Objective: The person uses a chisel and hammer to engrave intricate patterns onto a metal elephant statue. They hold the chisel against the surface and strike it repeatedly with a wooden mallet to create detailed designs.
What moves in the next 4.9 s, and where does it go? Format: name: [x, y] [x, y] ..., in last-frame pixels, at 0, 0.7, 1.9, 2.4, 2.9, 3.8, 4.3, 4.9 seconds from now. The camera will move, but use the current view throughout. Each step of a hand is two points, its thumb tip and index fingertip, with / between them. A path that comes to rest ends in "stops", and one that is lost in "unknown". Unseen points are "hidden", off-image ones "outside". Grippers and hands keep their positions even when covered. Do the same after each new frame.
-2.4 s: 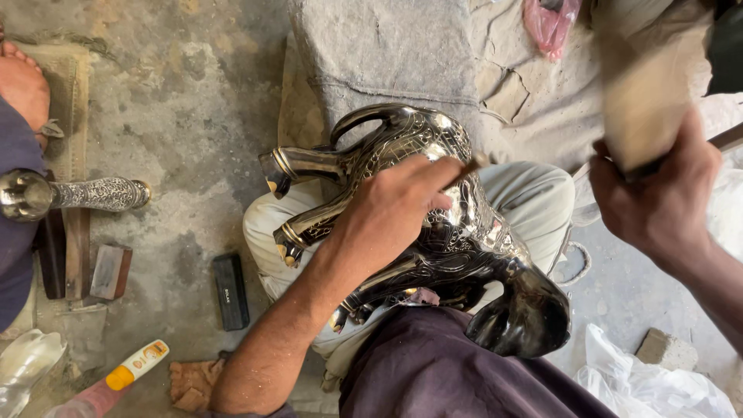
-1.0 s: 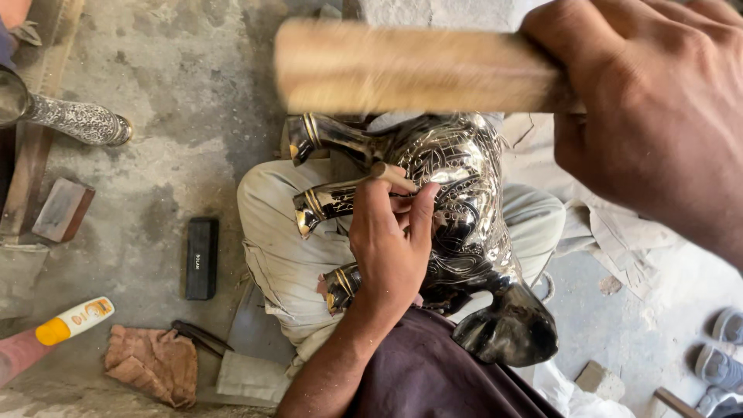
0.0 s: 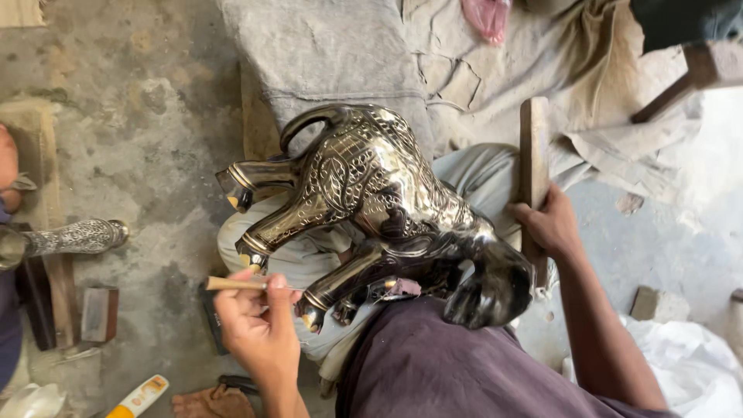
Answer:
wooden mallet stick: [534, 192] [548, 165] [425, 78] [407, 107] [428, 91] [510, 116] [534, 127] [508, 124]
small chisel: [250, 284] [334, 216] [337, 177] [338, 192] [324, 195] [376, 172] [406, 175] [340, 181]
left hand: [281, 277]/[256, 268] [354, 220]/[336, 204] [362, 187]/[340, 170] [358, 192]/[346, 195] [350, 190]/[336, 194] [391, 191]/[378, 173] [394, 194]/[407, 165] [363, 189]/[347, 186]
right hand: [514, 205]/[525, 190] [516, 196]/[531, 184] [472, 86]/[457, 54] [447, 90]/[422, 64] [461, 80]/[437, 52] [549, 140]/[537, 113] [532, 155]/[543, 128] [518, 124]/[513, 108]

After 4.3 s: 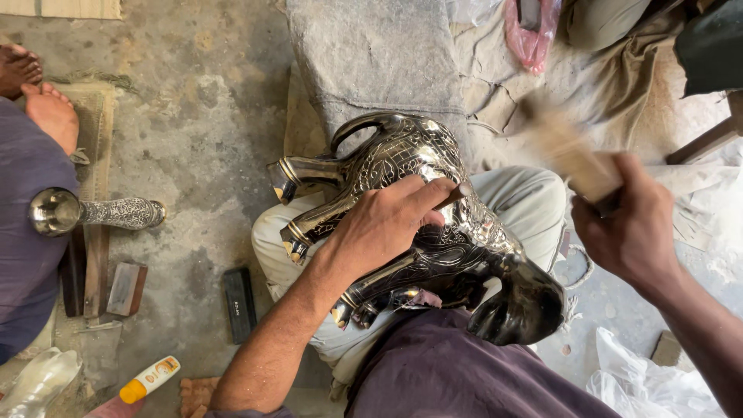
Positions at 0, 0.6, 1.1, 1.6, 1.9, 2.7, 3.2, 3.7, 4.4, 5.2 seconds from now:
wooden mallet stick: [584, 166] [557, 160] [444, 102] [454, 96] [430, 115] [570, 168] [545, 144] [564, 246] [573, 227] [559, 185]
small chisel: [450, 196] [386, 193] [375, 196] [359, 221] [358, 223] [401, 192] [405, 195] [451, 237] [451, 213] [399, 204]
left hand: [435, 213]/[453, 187] [407, 204]/[390, 198] [400, 203]/[385, 203] [385, 216]/[368, 219] [385, 215]/[368, 220] [418, 205]/[402, 197] [421, 211]/[407, 200] [427, 226]/[453, 227] [440, 230]/[452, 205] [419, 218]/[407, 208]
right hand: [578, 193]/[594, 169] [568, 161]/[565, 145] [477, 98]/[454, 86] [352, 179]/[357, 137] [352, 165]/[344, 136] [587, 171]/[583, 153] [571, 153]/[561, 129] [566, 226]/[582, 217] [579, 232]/[575, 211] [577, 191]/[572, 178]

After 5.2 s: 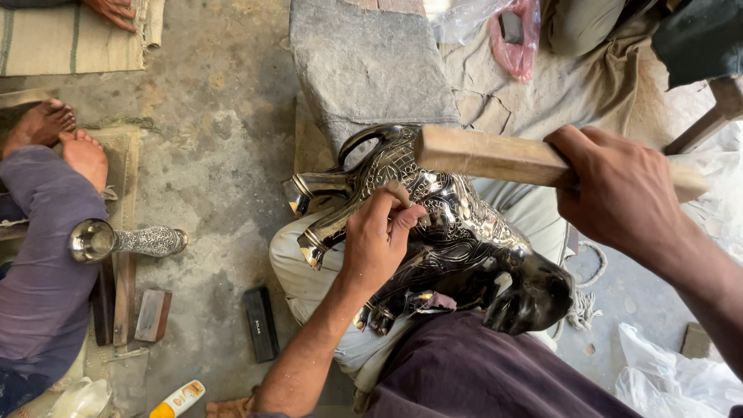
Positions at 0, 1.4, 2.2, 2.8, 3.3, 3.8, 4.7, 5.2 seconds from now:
wooden mallet stick: [551, 164] [571, 230] [589, 176] [483, 154] [495, 142] [579, 194] [591, 273] [557, 291]
small chisel: [403, 199] [465, 235] [451, 208] [398, 205] [400, 200] [459, 198] [494, 217] [494, 229]
left hand: [423, 209]/[411, 202] [438, 227]/[462, 223] [441, 223]/[447, 200] [419, 214]/[405, 215] [417, 206]/[402, 209] [464, 221]/[464, 189] [475, 229]/[494, 207] [463, 224]/[500, 218]
right hand: [570, 166]/[563, 155] [549, 223]/[569, 200] [561, 215]/[571, 203] [479, 149]/[479, 141] [490, 141]/[490, 129] [565, 235]/[593, 231] [554, 328]/[589, 300] [563, 347]/[588, 309]

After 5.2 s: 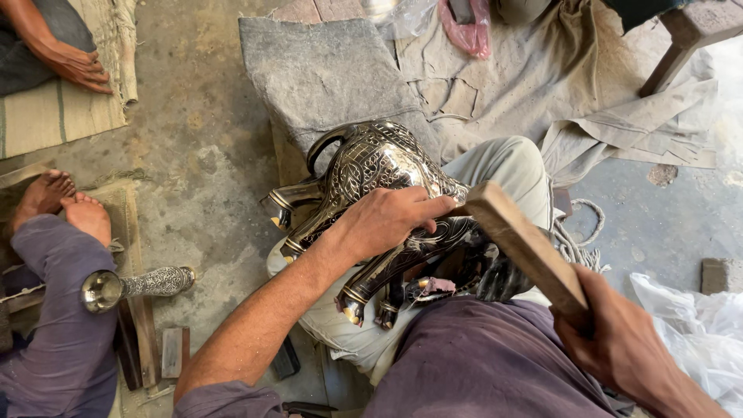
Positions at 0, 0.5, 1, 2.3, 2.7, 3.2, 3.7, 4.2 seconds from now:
wooden mallet stick: [540, 261] [555, 236] [524, 182] [488, 108] [452, 141] [550, 165] [560, 99] [522, 149]
small chisel: [454, 212] [427, 206] [423, 195] [364, 221] [376, 218] [438, 206] [429, 190] [392, 194]
left hand: [425, 214]/[457, 200] [425, 214]/[431, 195] [418, 212]/[420, 186] [379, 215]/[372, 222] [396, 216]/[383, 206] [414, 210]/[436, 194] [425, 207]/[424, 183] [408, 213]/[400, 187]
right hand: [556, 316]/[574, 273] [565, 282]/[588, 248] [542, 184]/[533, 163] [467, 114]/[458, 103] [486, 123]/[470, 117] [550, 175]/[559, 155] [526, 161]/[529, 142] [547, 152]/[540, 135]

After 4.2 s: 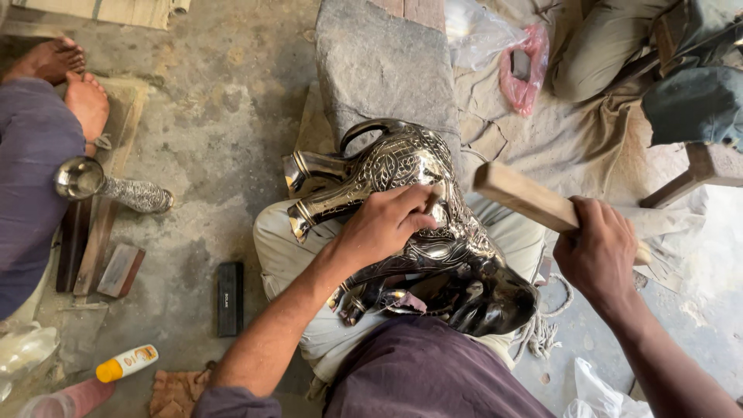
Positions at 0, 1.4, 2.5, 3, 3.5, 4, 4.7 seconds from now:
wooden mallet stick: [551, 210] [536, 155] [616, 177] [517, 173] [415, 151] [535, 178] [545, 224]
small chisel: [431, 201] [392, 208] [458, 209] [404, 205] [380, 217] [423, 217] [362, 192]
left hand: [438, 224]/[441, 198] [413, 212]/[404, 218] [446, 219]/[462, 196] [420, 215]/[407, 207] [401, 218]/[391, 222] [417, 224]/[428, 203] [385, 203]/[375, 196]
right hand: [573, 221]/[573, 204] [540, 156]/[525, 137] [581, 220]/[592, 208] [526, 171]/[519, 157] [474, 163]/[461, 145] [547, 181]/[535, 161] [558, 248]/[563, 225]

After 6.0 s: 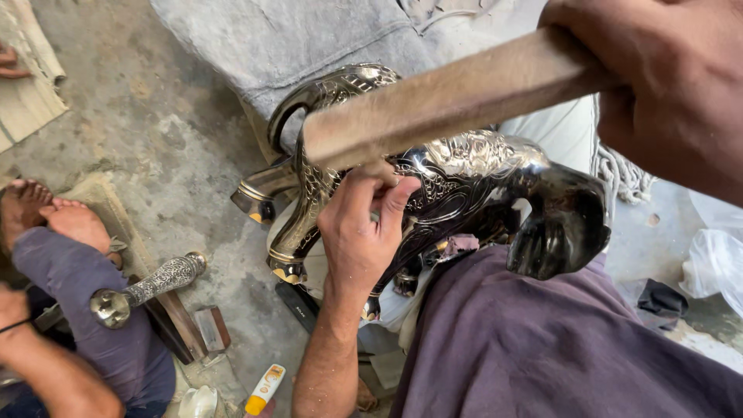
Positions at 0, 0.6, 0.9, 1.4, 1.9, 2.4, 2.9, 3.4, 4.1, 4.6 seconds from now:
wooden mallet stick: [511, 81] [567, 131] [588, 143] [615, 158] [653, 97] [430, 173] [450, 158] [502, 94] [637, 113] [663, 66]
small chisel: [387, 176] [418, 192] [466, 181] [477, 183] [346, 205] [381, 225] [387, 207] [395, 182] [437, 153] [433, 155]
left hand: [413, 182]/[392, 177] [438, 199]/[431, 168] [430, 196]/[463, 172] [438, 189]/[470, 175] [381, 207]/[365, 204] [404, 206]/[390, 232] [401, 201]/[397, 223] [415, 194]/[400, 186] [441, 174]/[445, 146] [428, 177]/[432, 145]
right hand: [591, 74]/[554, 8] [615, 125]/[624, 91] [619, 156]/[617, 131] [613, 156]/[617, 151] [597, 139]/[618, 121] [411, 144]/[374, 139] [392, 172]/[396, 152] [576, 74]/[552, 42] [626, 145]/[661, 134] [612, 116]/[640, 67]

